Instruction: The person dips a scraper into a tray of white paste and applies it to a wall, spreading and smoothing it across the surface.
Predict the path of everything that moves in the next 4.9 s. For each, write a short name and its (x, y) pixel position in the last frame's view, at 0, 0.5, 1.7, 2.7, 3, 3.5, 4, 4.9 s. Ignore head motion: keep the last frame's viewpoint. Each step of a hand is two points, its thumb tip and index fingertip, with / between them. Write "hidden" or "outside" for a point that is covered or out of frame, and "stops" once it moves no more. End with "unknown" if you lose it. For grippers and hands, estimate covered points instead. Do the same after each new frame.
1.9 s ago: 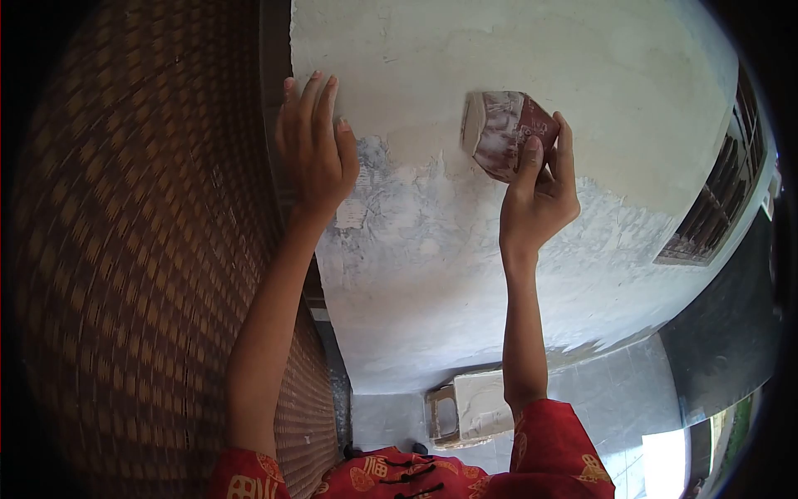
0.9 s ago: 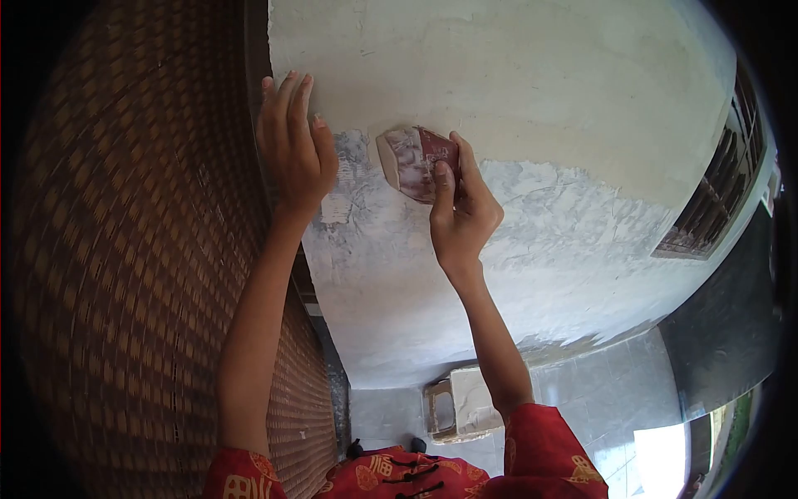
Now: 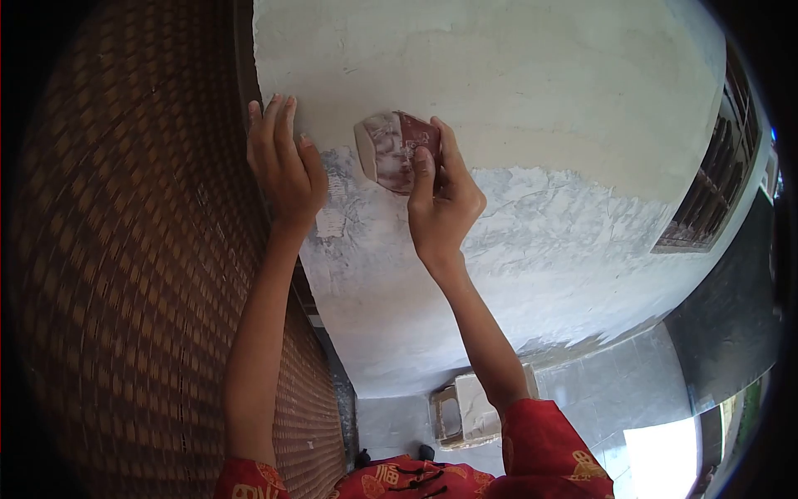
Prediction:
paste-smeared dark red scraper: (398, 151) (401, 176) (393, 176) (477, 144) (507, 151) (419, 169) (397, 170) (499, 162)
right hand: (435, 153)/(448, 122) (432, 176)/(444, 148) (429, 177)/(440, 152) (507, 148)/(521, 124) (533, 158)/(547, 135) (449, 170)/(463, 141) (439, 169)/(451, 140) (525, 166)/(540, 143)

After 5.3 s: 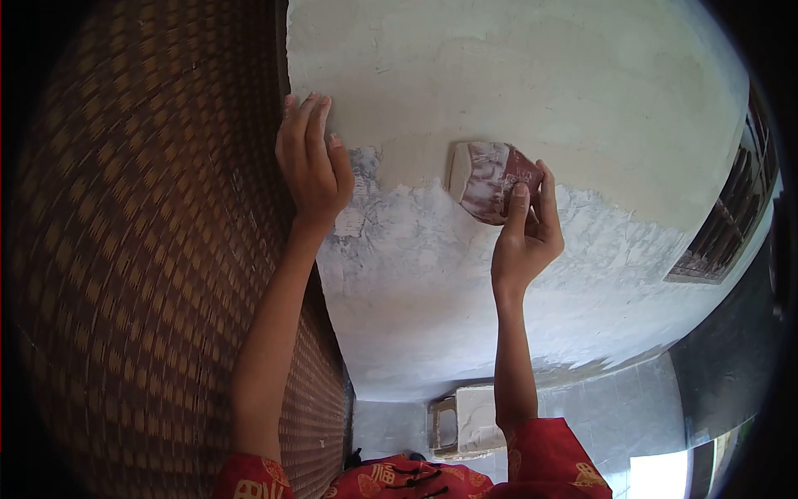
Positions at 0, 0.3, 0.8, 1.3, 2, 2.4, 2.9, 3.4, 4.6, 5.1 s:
paste-smeared dark red scraper: (494, 181) (478, 173) (488, 158) (421, 155) (502, 169) (518, 165) (493, 180) (531, 178) (485, 181) (514, 185)
right hand: (515, 185)/(532, 160) (499, 176)/(516, 153) (504, 162)/(523, 136) (455, 156)/(473, 126) (523, 174)/(537, 150) (536, 168)/(552, 146) (517, 186)/(533, 161) (551, 184)/(564, 163) (506, 183)/(521, 160) (533, 189)/(548, 168)

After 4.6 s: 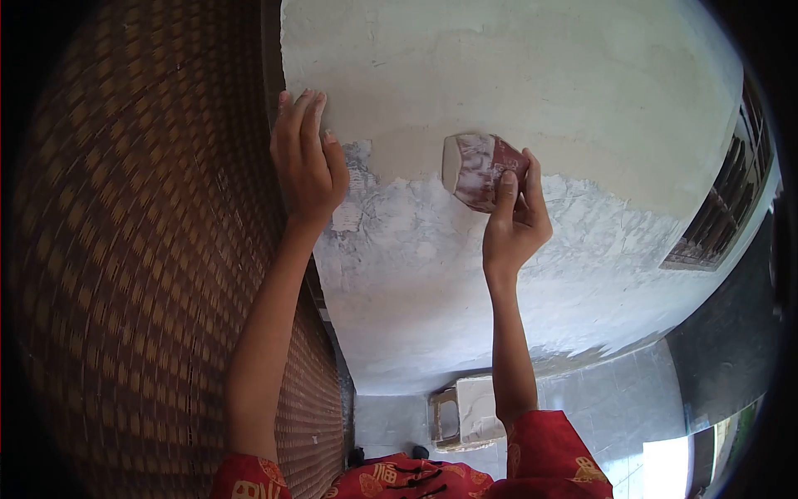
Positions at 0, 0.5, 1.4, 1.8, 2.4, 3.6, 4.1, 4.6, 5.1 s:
paste-smeared dark red scraper: (484, 171) (513, 175) (506, 173) (460, 168) (546, 161) (465, 178) (455, 169) (478, 166) (462, 167)
right hand: (506, 173)/(520, 149) (532, 179)/(546, 157) (526, 176)/(539, 155) (488, 172)/(503, 148) (568, 170)/(583, 154) (501, 183)/(519, 159) (486, 172)/(501, 147) (502, 172)/(515, 149) (490, 169)/(503, 144)

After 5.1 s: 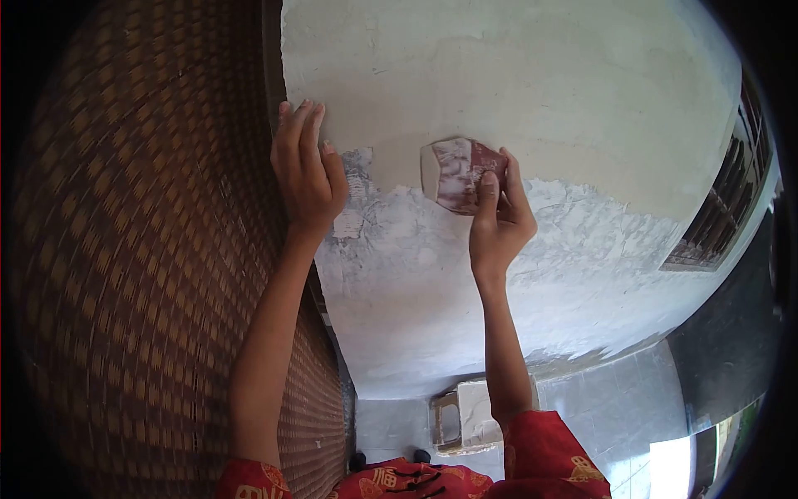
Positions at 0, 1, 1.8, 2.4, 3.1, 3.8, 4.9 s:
paste-smeared dark red scraper: (463, 175) (472, 157) (458, 174) (415, 178) (499, 173) (581, 257) (623, 401)
left hand: (327, 142)/(319, 106) (327, 143)/(323, 107) (328, 142)/(321, 107) (328, 142)/(320, 107) (333, 143)/(327, 106) (406, 214)/(404, 170) (531, 410)/(531, 386)
right hand: (490, 176)/(503, 151) (501, 162)/(516, 140) (496, 175)/(510, 148) (453, 177)/(464, 151) (526, 178)/(541, 158) (610, 272)/(620, 253) (637, 402)/(639, 393)

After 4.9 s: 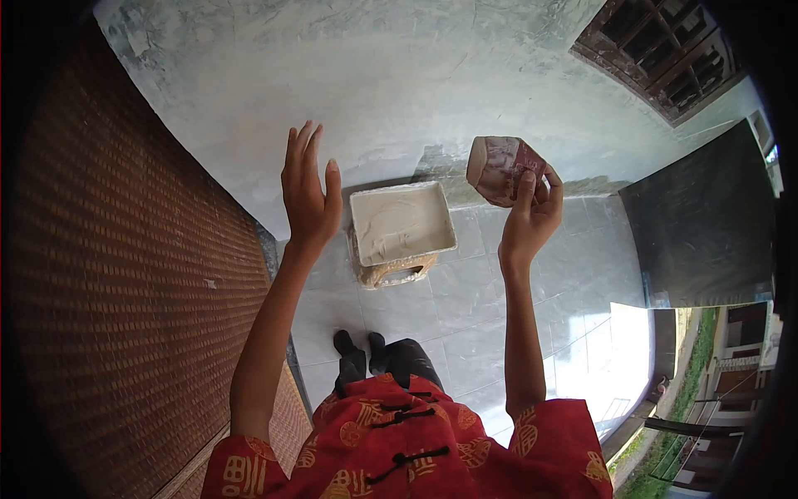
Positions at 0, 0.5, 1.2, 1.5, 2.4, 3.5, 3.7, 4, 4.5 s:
paste-smeared dark red scraper: (505, 170) (468, 214) (415, 238) (405, 244) (401, 248) (390, 162) (382, 115) outside outside
left hand: (332, 163)/(321, 128) (375, 230)/(363, 212) (379, 263)/(355, 255) (389, 264)/(356, 253) (390, 265)/(356, 253) (325, 187)/(300, 170) (290, 145)/(261, 121) (168, 65)/(130, 35) unknown
right hand: (529, 174)/(535, 164) (479, 207)/(482, 201) (421, 235)/(419, 227) (409, 240)/(404, 233) (404, 245)/(398, 242) (406, 153)/(400, 148) (405, 108)/(396, 100) outside outside

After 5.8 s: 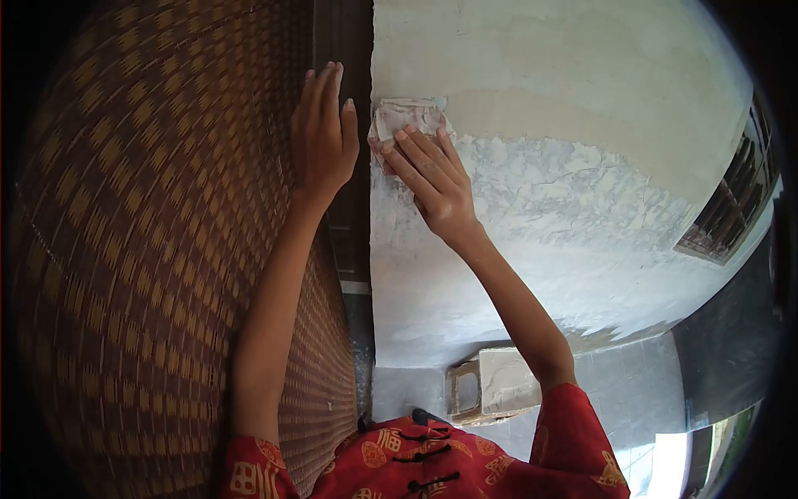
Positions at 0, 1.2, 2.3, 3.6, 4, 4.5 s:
paste-smeared dark red scraper: (409, 132) (407, 172) (491, 99) (419, 107) (421, 108) (426, 104)
right hand: (401, 166)/(390, 146) (423, 193)/(412, 170) (498, 104)/(519, 79) (452, 111)/(466, 83) stops

